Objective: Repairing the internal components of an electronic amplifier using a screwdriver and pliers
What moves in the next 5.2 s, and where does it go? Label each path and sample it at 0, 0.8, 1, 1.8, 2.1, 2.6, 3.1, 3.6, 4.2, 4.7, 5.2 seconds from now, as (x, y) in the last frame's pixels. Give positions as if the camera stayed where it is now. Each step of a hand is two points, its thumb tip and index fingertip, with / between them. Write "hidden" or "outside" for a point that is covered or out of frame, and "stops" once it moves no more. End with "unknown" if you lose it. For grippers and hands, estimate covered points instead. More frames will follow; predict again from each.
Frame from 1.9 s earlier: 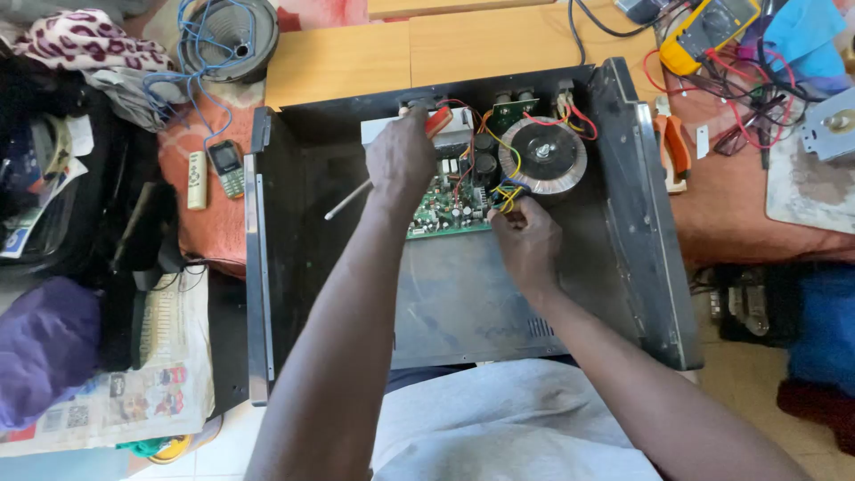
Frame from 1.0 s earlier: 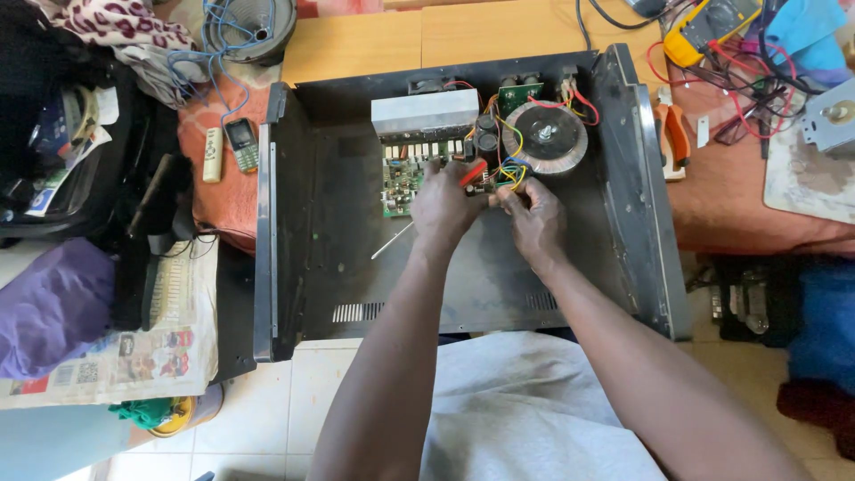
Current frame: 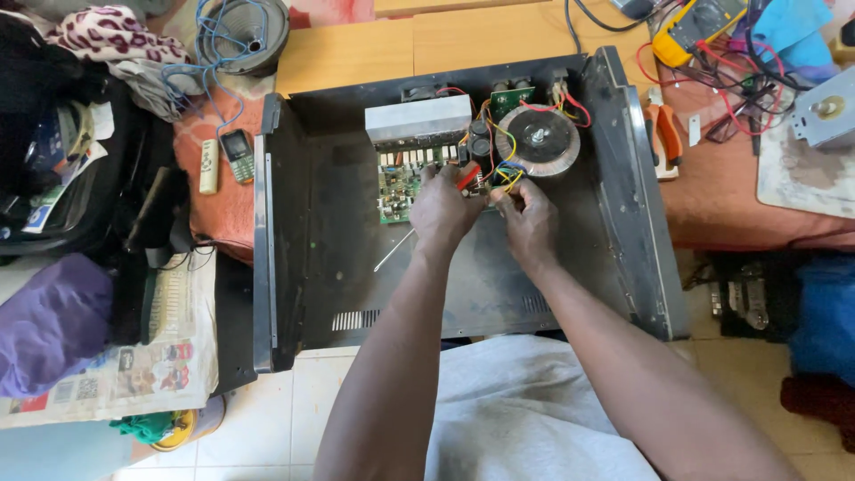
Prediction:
yellow, blue and green wire bundle with white plugs: (506, 179) (506, 179) (506, 181) (515, 188) (508, 189) (506, 179) (505, 178) (518, 187) (515, 192) (505, 198) (499, 201)
left hand: (489, 204)/(461, 177) (486, 201)/(463, 179) (485, 202)/(463, 179) (485, 201)/(461, 178) (484, 194)/(462, 178) (483, 195)/(460, 178) (484, 195)/(461, 179) (485, 201)/(459, 179) (484, 203)/(461, 180) (481, 203)/(460, 181) (477, 188)/(460, 176)
right hand: (494, 190)/(499, 195) (495, 191)/(498, 192) (493, 193)/(497, 194) (525, 192)/(527, 202) (495, 200)/(497, 186) (498, 182)/(495, 177) (496, 183)/(497, 180) (513, 196)/(513, 197) (514, 221)/(533, 209) (507, 170)/(515, 159) (503, 179)/(505, 170)

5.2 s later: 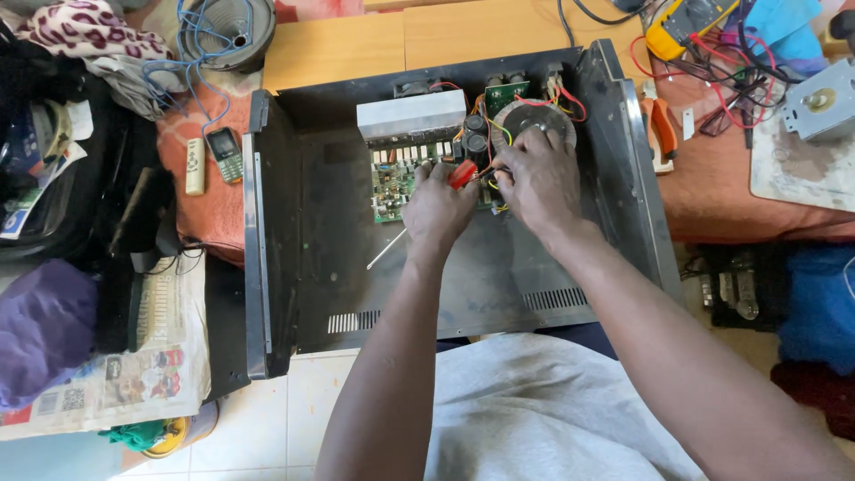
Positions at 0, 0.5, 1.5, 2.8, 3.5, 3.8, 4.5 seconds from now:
red-handled screwdriver: (432, 207) (431, 202) (452, 144) (481, 134) (496, 136) (480, 134) (479, 139)
left hand: (475, 185)/(456, 173) (481, 189)/(460, 178) (474, 138)/(461, 141) (486, 148)/(486, 151) (490, 154)/(491, 150) (483, 155)/(481, 146) (481, 150)/(483, 146)

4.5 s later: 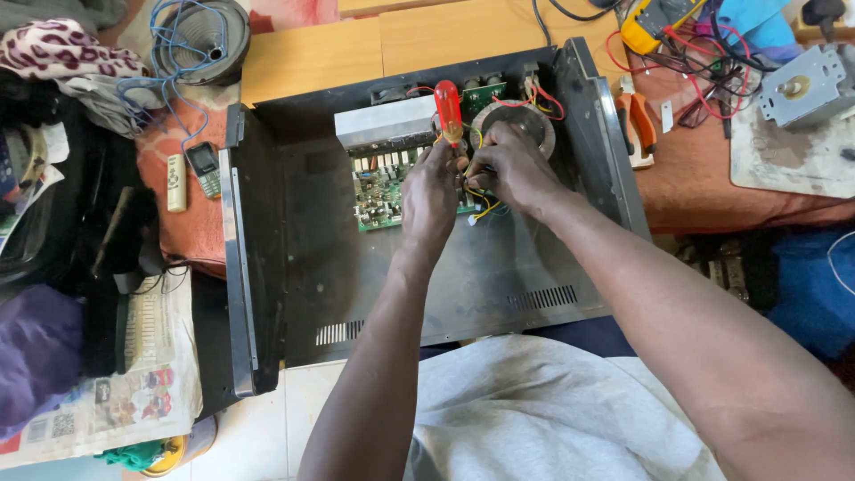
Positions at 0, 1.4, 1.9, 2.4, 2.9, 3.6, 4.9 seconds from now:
red-handled screwdriver: (456, 144) (433, 144) (411, 157) (400, 160) (396, 159) (402, 155) (406, 153)
left hand: (458, 155)/(460, 151) (452, 157)/(448, 160) (435, 165)/(435, 168) (428, 168)/(428, 169) (421, 166)/(426, 168) (428, 167)/(430, 168) (432, 165)/(436, 165)
right hand: (471, 181)/(476, 174) (477, 183)/(486, 178) (486, 199)/(492, 187) (503, 164)/(500, 150) (510, 198)/(516, 182) (536, 196)/(540, 183) (500, 175)/(507, 172)

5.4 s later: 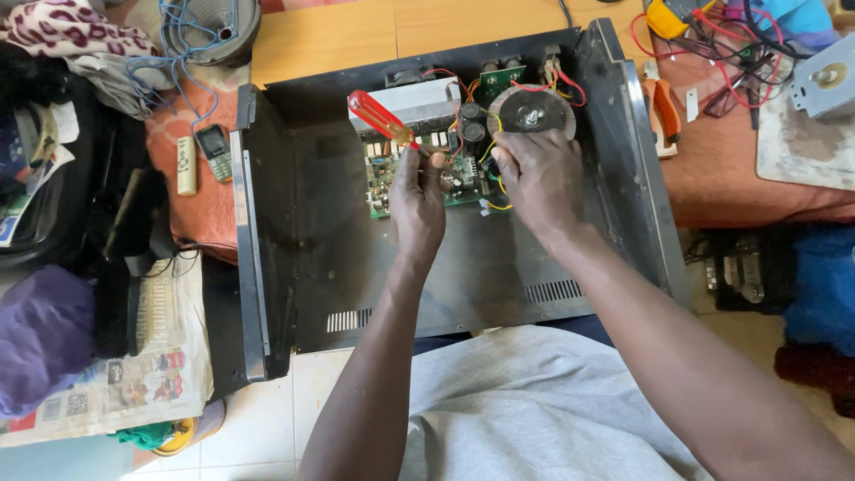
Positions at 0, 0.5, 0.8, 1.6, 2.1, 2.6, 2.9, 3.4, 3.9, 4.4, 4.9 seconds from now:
red-handled screwdriver: (412, 143) (397, 145) (396, 145) (478, 157) (507, 147) (524, 190) (535, 186) (509, 154) (538, 155) (549, 162) (498, 136)
yellow, blue and green wire bundle with white plugs: (497, 192) (513, 181) (519, 184) (514, 188) stops
left hand: (439, 154)/(441, 154) (424, 153)/(429, 156) (423, 154)/(427, 156) (486, 181)/(489, 170) (433, 176)/(434, 188) (405, 185)/(373, 173) (405, 185)/(381, 172) (417, 185)/(385, 170) stops
right hand: (497, 152)/(495, 142) (516, 213)/(517, 210) (533, 214)/(541, 219) (461, 179)/(477, 159) (500, 164)/(490, 164) (527, 195)/(527, 178) (534, 195)/(533, 176) (504, 152)/(504, 130) (533, 166)/(538, 157) (552, 170)/(555, 175) (490, 152)/(506, 154)

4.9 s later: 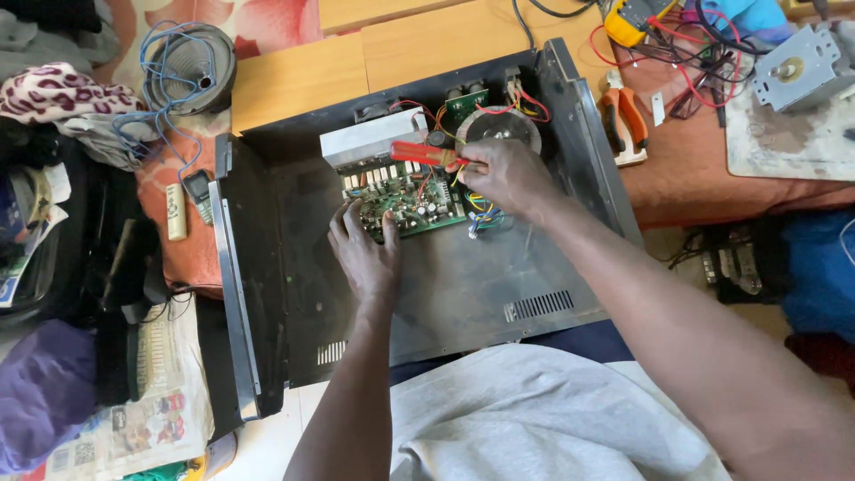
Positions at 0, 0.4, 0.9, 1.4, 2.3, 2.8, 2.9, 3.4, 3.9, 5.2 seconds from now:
red-handled screwdriver: (461, 162) (455, 171) (452, 166) (461, 151) (504, 117) (495, 62) (488, 64) (441, 119) (454, 110) (448, 119)
right hand: (455, 177)/(471, 177) (459, 179)/(465, 173) (452, 179)/(464, 173) (457, 175)/(471, 165) (511, 132)/(512, 128) (482, 73)/(478, 82) (469, 76)/(476, 77) (427, 129)/(443, 120) (440, 117)/(453, 117) (436, 130)/(449, 117)

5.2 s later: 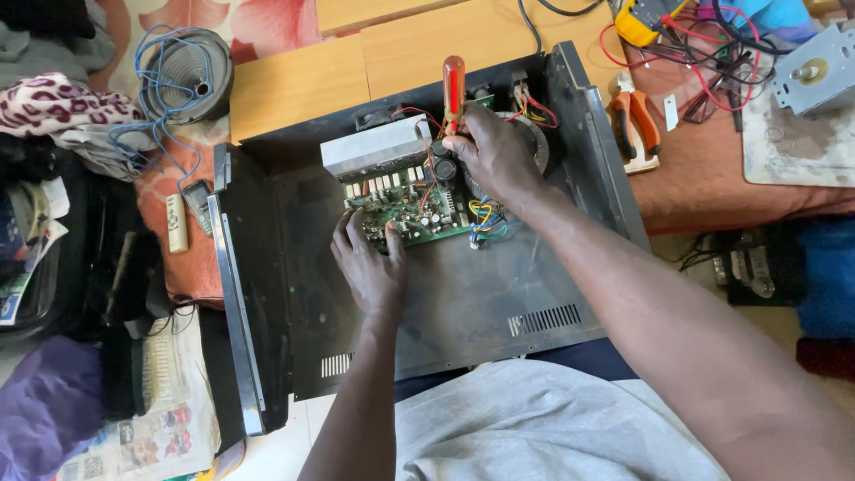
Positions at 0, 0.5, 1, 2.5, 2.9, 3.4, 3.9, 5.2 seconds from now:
red-handled screwdriver: (452, 127) (457, 125) (457, 123) (414, 116) (421, 145) (419, 148) (423, 148) (464, 296)
left hand: (390, 226)/(362, 211) (390, 227)/(363, 212) (390, 226)/(363, 211) (430, 105)/(415, 117) (438, 141)/(422, 130) (437, 144)/(420, 131) (447, 153)/(421, 137) (359, 265)/(337, 268)
right hand: (439, 138)/(453, 125) (444, 135)/(456, 129) (441, 136)/(453, 133) (454, 152)/(462, 152) (454, 146)/(464, 155) (464, 152)/(476, 155) (452, 148)/(465, 154) (455, 144)/(460, 142)

